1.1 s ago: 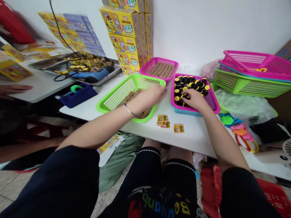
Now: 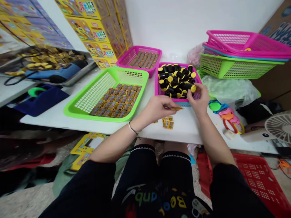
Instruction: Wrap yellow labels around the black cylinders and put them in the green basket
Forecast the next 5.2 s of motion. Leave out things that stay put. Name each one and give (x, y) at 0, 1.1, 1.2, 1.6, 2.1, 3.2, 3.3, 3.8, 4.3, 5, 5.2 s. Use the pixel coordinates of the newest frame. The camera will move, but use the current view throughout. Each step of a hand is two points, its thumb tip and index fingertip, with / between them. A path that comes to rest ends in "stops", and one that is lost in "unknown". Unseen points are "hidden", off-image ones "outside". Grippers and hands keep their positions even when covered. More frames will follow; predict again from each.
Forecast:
black cylinder with yellow cap: (191, 88) (183, 97) (183, 97) (179, 97) (176, 99) (171, 107) (171, 106) (128, 80) hidden hidden hidden
yellow printed label sleeve: (176, 108) (178, 99) (177, 99) (173, 99) (174, 101) hidden hidden (127, 80) hidden hidden hidden
black cylinder with yellow cap: hidden hidden hidden hidden hidden hidden hidden hidden hidden (174, 83) (182, 80)
left hand: (179, 109)/(176, 109) (178, 104)/(180, 93) (179, 103)/(180, 94) (179, 104)/(177, 87) (181, 106)/(174, 84) (180, 116)/(178, 89) (179, 113)/(178, 89) (136, 87)/(133, 82) (120, 82)/(118, 83) (165, 128)/(168, 128) (166, 130)/(169, 128)
right hand: (189, 91)/(193, 85) (183, 101)/(185, 92) (183, 103)/(184, 93) (180, 103)/(182, 93) (174, 108)/(176, 97) (168, 115)/(167, 110) (169, 114)/(168, 109) (180, 105)/(179, 101) (189, 94)/(189, 89) (174, 88)/(171, 80) (179, 82)/(180, 75)

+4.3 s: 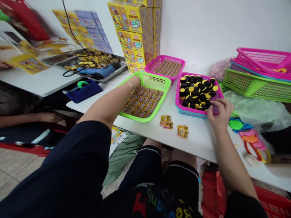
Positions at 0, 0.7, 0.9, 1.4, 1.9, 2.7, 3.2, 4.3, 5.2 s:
black cylinder with yellow cap: hidden (195, 94) (206, 93) (215, 102) (224, 102) (211, 107) (198, 111) (191, 113) (191, 119)
yellow printed label sleeve: (183, 131) (184, 131) (184, 130) (188, 125) (205, 106) (201, 108) (193, 111) hidden hidden
left hand: (145, 86)/(143, 87) (180, 136)/(183, 137) (180, 138)/(183, 137) (185, 126)/(189, 123) (204, 105)/(193, 115) (199, 112)/(196, 115) (199, 117)/(201, 107) (196, 120)/(200, 104) (201, 131)/(201, 106)
right hand: (211, 107)/(211, 103) (194, 98)/(192, 90) (202, 94)/(204, 88) (211, 106)/(215, 100) (227, 104)/(230, 110) (211, 111)/(216, 114) (201, 116)/(204, 111) (188, 121)/(191, 111) (190, 126)/(189, 124)

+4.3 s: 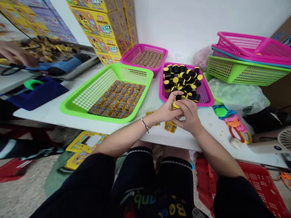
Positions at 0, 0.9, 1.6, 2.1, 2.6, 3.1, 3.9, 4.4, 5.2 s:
black cylinder with yellow cap: (176, 105) (177, 112) (145, 75) (145, 79) (145, 82) stops
yellow printed label sleeve: hidden hidden (144, 76) (144, 80) (145, 82) stops
black cylinder with yellow cap: hidden hidden hidden hidden hidden (187, 82) (198, 96) (199, 95) (191, 103)
yellow printed label sleeve: hidden hidden (171, 124) (171, 124) (171, 124) (174, 116) (179, 103) (183, 103) (183, 104)
left hand: (183, 113)/(185, 95) (187, 124)/(186, 97) (152, 83)/(150, 78) (151, 81)/(148, 79) (156, 72)/(159, 72) unknown
right hand: (174, 115)/(175, 103) (177, 120)/(175, 118) (184, 105)/(187, 95) (188, 102)/(186, 97) (180, 91)/(178, 89) (184, 85)/(184, 80) (194, 100)/(197, 90) (205, 95)/(200, 90) (190, 110)/(191, 99)

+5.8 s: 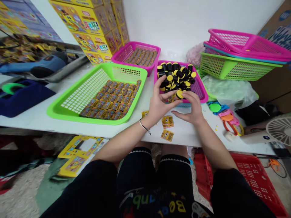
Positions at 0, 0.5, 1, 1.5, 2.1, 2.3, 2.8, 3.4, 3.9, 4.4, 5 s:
black cylinder with yellow cap: (179, 95) (175, 103) (174, 104) (175, 108) (177, 109) (144, 79) hidden hidden hidden hidden hidden
yellow printed label sleeve: (175, 97) hidden hidden hidden (174, 108) (144, 80) hidden hidden hidden hidden hidden
black cylinder with yellow cap: hidden hidden hidden hidden hidden hidden hidden hidden (188, 82) (199, 89) (195, 92)
yellow printed label sleeve: (167, 136) (167, 136) (167, 136) (167, 136) (167, 136) (167, 136) (167, 136) (168, 133) (169, 130) (171, 116) (182, 102)
left hand: (183, 104)/(165, 75) (183, 111)/(179, 93) (182, 108)/(176, 89) (180, 116)/(180, 96) (180, 116)/(178, 105) (149, 88)/(149, 82) (136, 83)/(134, 81) (169, 136)/(171, 133) (165, 138)/(172, 134) (170, 119)/(173, 118) (180, 103)/(180, 99)
right hand: (174, 111)/(182, 95) (173, 113)/(175, 102) (171, 113)/(170, 106) (172, 117)/(172, 112) (174, 117)/(181, 114) (179, 114)/(187, 111) (182, 92)/(180, 89) (163, 100)/(165, 99) (184, 83)/(183, 79) (195, 90)/(195, 86) (203, 89)/(202, 94)

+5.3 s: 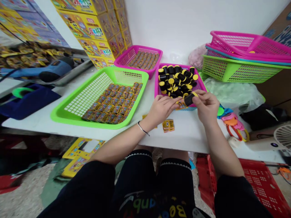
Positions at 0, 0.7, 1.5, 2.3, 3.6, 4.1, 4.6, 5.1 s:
black cylinder with yellow cap: (190, 99) (180, 103) (175, 107) (172, 112) (129, 77) hidden hidden hidden
yellow printed label sleeve: (181, 104) (173, 106) hidden hidden hidden hidden hidden hidden
left hand: (178, 106)/(181, 98) (180, 110)/(179, 95) (182, 112)/(179, 94) (179, 121)/(181, 95) (136, 82)/(131, 81) (137, 81)/(131, 83) (172, 133)/(175, 128) (172, 136)/(181, 132)
right hand: (195, 99)/(200, 102) (180, 107)/(184, 99) (173, 116)/(175, 105) (171, 120)/(170, 117) (187, 103)/(184, 100) (184, 93)/(182, 91) (166, 103)/(168, 102) (190, 88)/(194, 80)

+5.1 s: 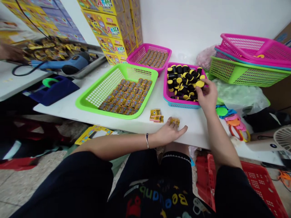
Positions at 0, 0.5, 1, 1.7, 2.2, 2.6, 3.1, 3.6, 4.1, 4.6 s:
black cylinder with yellow cap: (201, 85) (206, 91) (204, 95) (202, 97) (193, 99) (192, 101) (189, 101) (185, 102) (185, 104) (181, 104)
yellow printed label sleeve: (175, 122) (196, 115) (188, 104) (185, 106) (186, 107) (185, 107) (183, 104) (181, 103) (182, 105) (179, 106)
left hand: (176, 130)/(184, 128) (192, 115)/(200, 114) (187, 105)/(187, 104) (184, 105)/(183, 106) (184, 107)/(184, 106) (189, 108)/(186, 109) (188, 110)/(187, 100) (185, 107)/(187, 98) (190, 112)/(191, 94) (189, 112)/(192, 97)
right hand: (196, 87)/(200, 80) (200, 93)/(209, 88) (209, 95)/(210, 98) (208, 97)/(208, 101) (195, 102)/(200, 103) (191, 108)/(197, 103) (186, 106)/(190, 95) (187, 103)/(187, 101) (180, 111)/(186, 102) (177, 113)/(181, 102)

